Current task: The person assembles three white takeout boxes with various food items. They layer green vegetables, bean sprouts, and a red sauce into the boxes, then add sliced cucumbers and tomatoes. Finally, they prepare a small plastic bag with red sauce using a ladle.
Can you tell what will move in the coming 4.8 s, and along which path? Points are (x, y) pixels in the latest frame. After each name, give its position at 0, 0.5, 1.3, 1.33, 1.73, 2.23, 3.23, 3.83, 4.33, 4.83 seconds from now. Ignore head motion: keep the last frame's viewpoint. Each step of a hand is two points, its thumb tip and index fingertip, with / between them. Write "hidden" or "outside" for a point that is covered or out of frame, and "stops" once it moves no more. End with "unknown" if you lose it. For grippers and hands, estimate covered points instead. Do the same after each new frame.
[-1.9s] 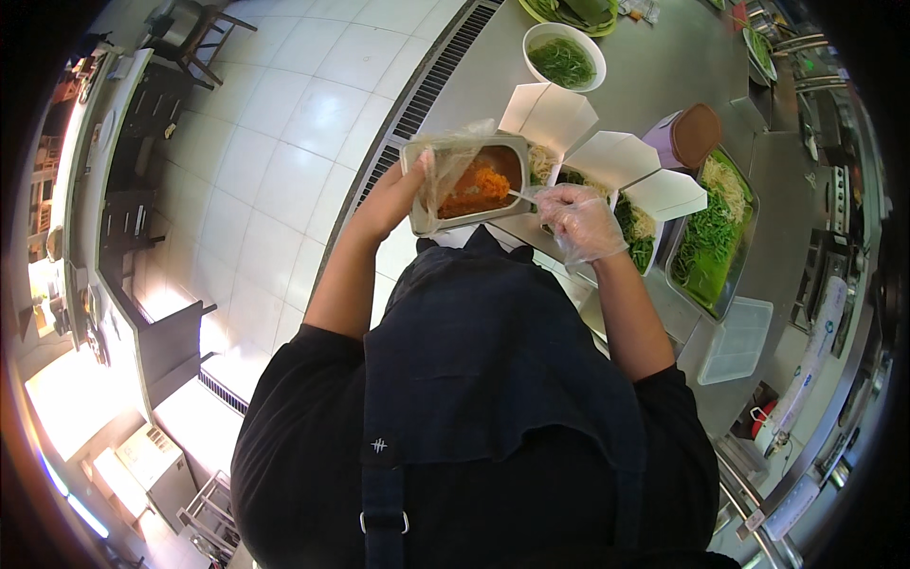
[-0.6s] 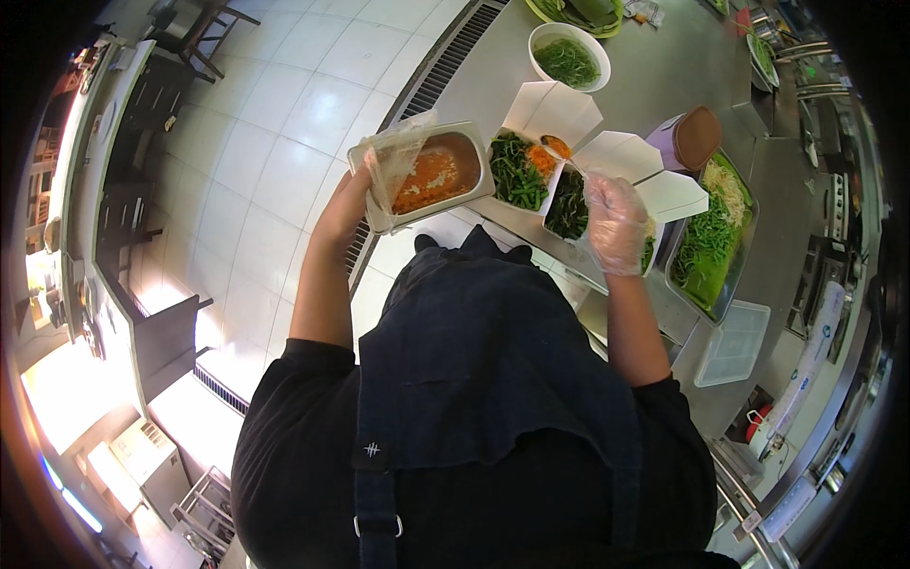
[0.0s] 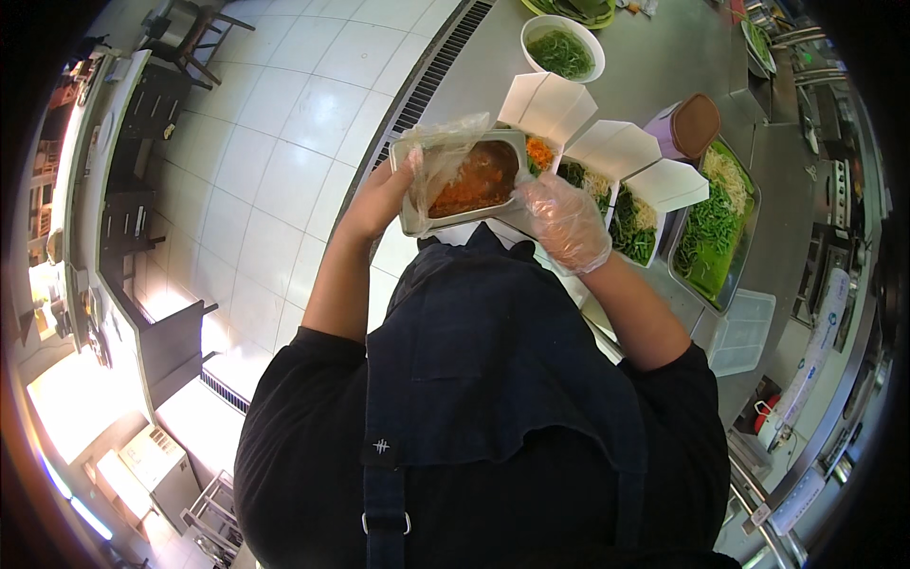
small steel sauce pan with plastic wrap: (459, 181) (470, 186) (519, 181) (517, 181) (493, 170) (491, 173) (495, 181) (517, 176) (524, 175) (516, 170)
metal spoon: (512, 191) (476, 208) (575, 201) (580, 198) (610, 198) (627, 196) (525, 187) (551, 192) (557, 171) (530, 202)
left hand: (412, 150)/(426, 150) (434, 159)/(443, 161) (478, 147)/(483, 154) (477, 146)/(483, 153) (444, 140)/(453, 147) (439, 141)/(452, 147) (473, 130)/(480, 146) (498, 129)/(492, 147) (508, 140)/(502, 140) (503, 137)/(497, 135)
right hand: (526, 201)/(523, 191) (499, 212)/(491, 206) (598, 220)/(593, 211) (603, 220)/(598, 210) (624, 217)/(621, 208) (642, 226)/(642, 213) (548, 200)/(541, 193) (583, 199)/(573, 188) (578, 203)/(572, 181) (547, 219)/(541, 204)

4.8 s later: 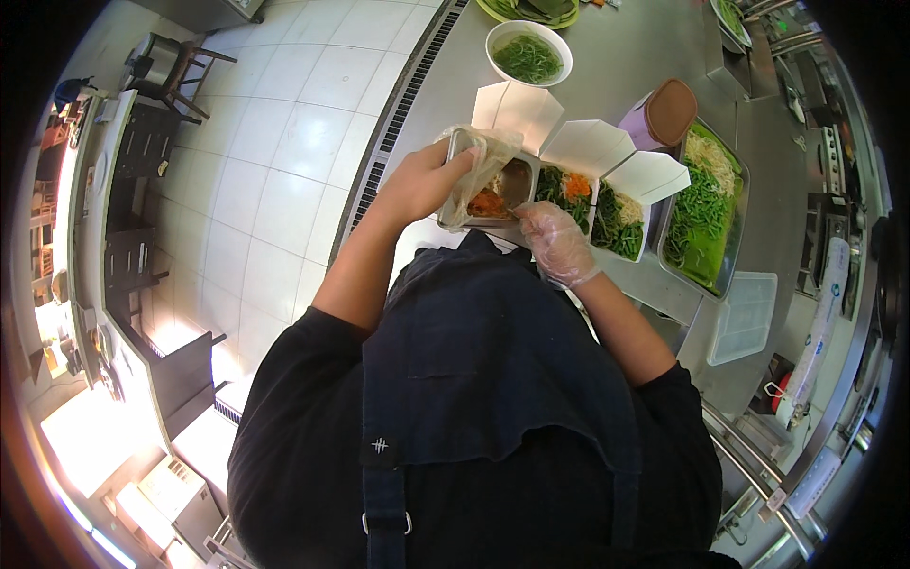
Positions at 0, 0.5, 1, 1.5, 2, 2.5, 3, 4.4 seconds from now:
small steel sauce pan with plastic wrap: (489, 182) (495, 191) (546, 211) (548, 206) (536, 203) (541, 212) (547, 213) (431, 179)
metal spoon: (509, 211) (492, 214) (557, 233) (647, 227) (644, 228) (588, 214) (575, 220) (648, 222)
left hand: (471, 152)/(469, 149) (471, 155)/(474, 164) (522, 174)/(522, 178) (517, 168)/(519, 176) (494, 164)/(502, 175) (502, 167)/(514, 179) (523, 176)/(525, 170) (367, 150)/(393, 149)
right hand: (528, 225)/(520, 211) (512, 223)/(502, 213) (577, 247)/(568, 237) (657, 248)/(656, 235) (657, 254)/(656, 236) (604, 241)/(600, 224) (600, 253)/(596, 237) (654, 245)/(652, 229)

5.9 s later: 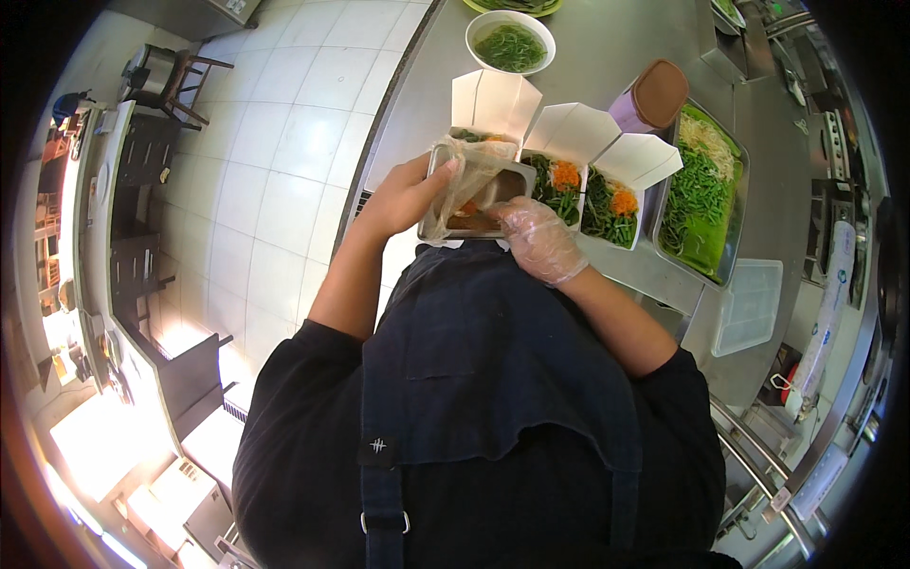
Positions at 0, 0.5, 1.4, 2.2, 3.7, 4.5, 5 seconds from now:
small steel sauce pan with plastic wrap: (475, 196) (417, 177) (397, 178) (516, 203) (712, 85) stops
metal spoon: (483, 212) (527, 170) (521, 156) (581, 216) hidden hidden hidden
brown oval lid: (660, 94) (660, 94) (660, 94) (660, 94) (651, 88) (604, 60) (604, 60)
left hand: (451, 163)/(456, 160) (365, 149)/(383, 157) (334, 155)/(361, 156) (505, 158)/(515, 166) (426, 334)/(424, 336) (389, 308)/(392, 309) (395, 328)/(396, 328)
right hand: (507, 225)/(494, 212) (552, 194)/(540, 181) (539, 182)/(535, 164) (617, 227)/(610, 217) (630, 118)/(645, 101) (649, 24)/(662, 33) (625, 115)/(621, 108)

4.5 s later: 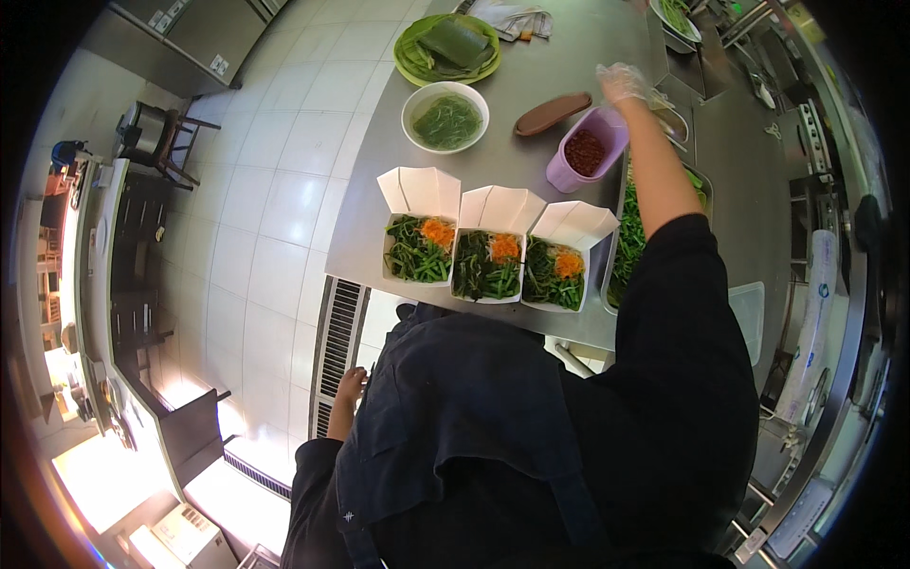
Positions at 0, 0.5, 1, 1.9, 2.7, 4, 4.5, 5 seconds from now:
left hand: (364, 373)/(367, 373) (371, 391)/(372, 391) (361, 386)/(362, 386) (355, 352)/(355, 350) (357, 358)/(358, 356) (362, 374)/(364, 372) (361, 383)/(364, 382) (362, 386)/(364, 385)
right hand: (594, 69)/(609, 76) (577, 168)/(575, 161) (594, 136)/(598, 140) (552, 299)/(547, 286) (602, 150)/(605, 149) (485, 280)/(489, 274) (495, 282)/(489, 276) (593, 138)/(589, 138)

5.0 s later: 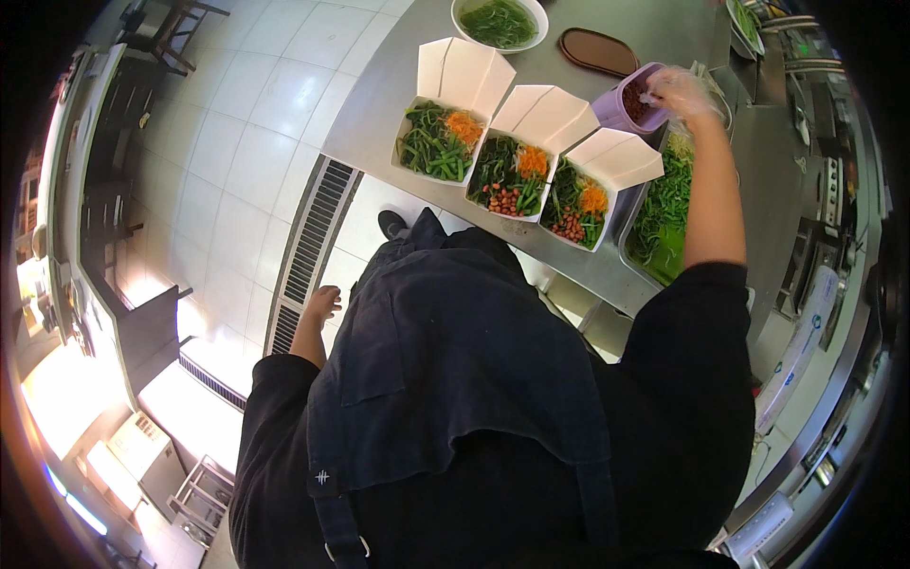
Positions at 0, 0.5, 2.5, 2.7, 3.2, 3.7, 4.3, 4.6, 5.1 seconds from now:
brown oval lid: (597, 53) (597, 53) (597, 53) (597, 53) (581, 54) (616, 22) (662, 101) (657, 103) (653, 99)
left hand: (338, 289)/(339, 289) (361, 319)/(362, 317) (337, 276)/(338, 272) (339, 276)/(341, 272) (370, 302)/(370, 300) (378, 346)/(378, 345) (333, 157)/(336, 151) (342, 156)/(345, 151) (345, 192)/(347, 187)
right hand: (648, 87)/(643, 85) (636, 114)/(636, 110) (506, 114)/(498, 109) (691, 71)/(683, 69) (581, 53)/(569, 26) (604, 16)/outside (627, 128)/(644, 120) (624, 135)/(634, 125) (620, 136)/(635, 127)

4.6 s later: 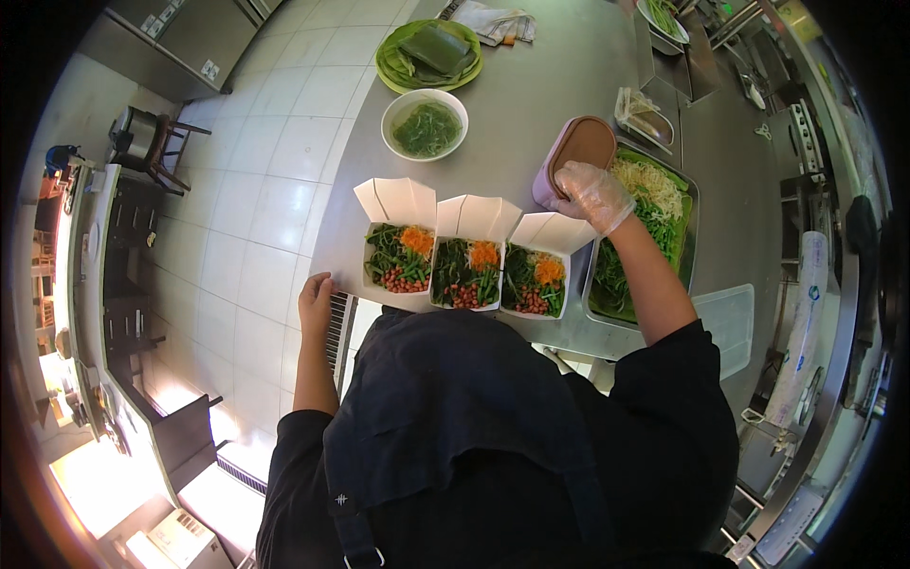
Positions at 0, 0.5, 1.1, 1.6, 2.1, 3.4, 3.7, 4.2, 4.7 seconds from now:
white takeout box of vegetables: (398, 243) (398, 243) (399, 244) (384, 243) (371, 263) (329, 261) (339, 263) (368, 278) (363, 266)
white takeout box of vegetables: (537, 269) (537, 269) (537, 269) (537, 269) (541, 267) (574, 274) (621, 230) (713, 213) (699, 179)
left hand: (327, 280)/(330, 273) (337, 309)/(339, 303) (356, 278)/(357, 271) (366, 285)/(372, 275) (350, 308)/(354, 289) (329, 308)/(332, 290) (345, 305)/(345, 289) (358, 320)/(359, 309) (365, 309)/(363, 293)
right hand: (557, 201)/(565, 187) (555, 202)/(567, 189) (547, 157)/(570, 116) (604, 139)/(619, 124) (572, 300)/(575, 300) (590, 319)/(598, 305) (663, 265)/(662, 249) (726, 255)/(721, 246) (719, 219)/(715, 209)

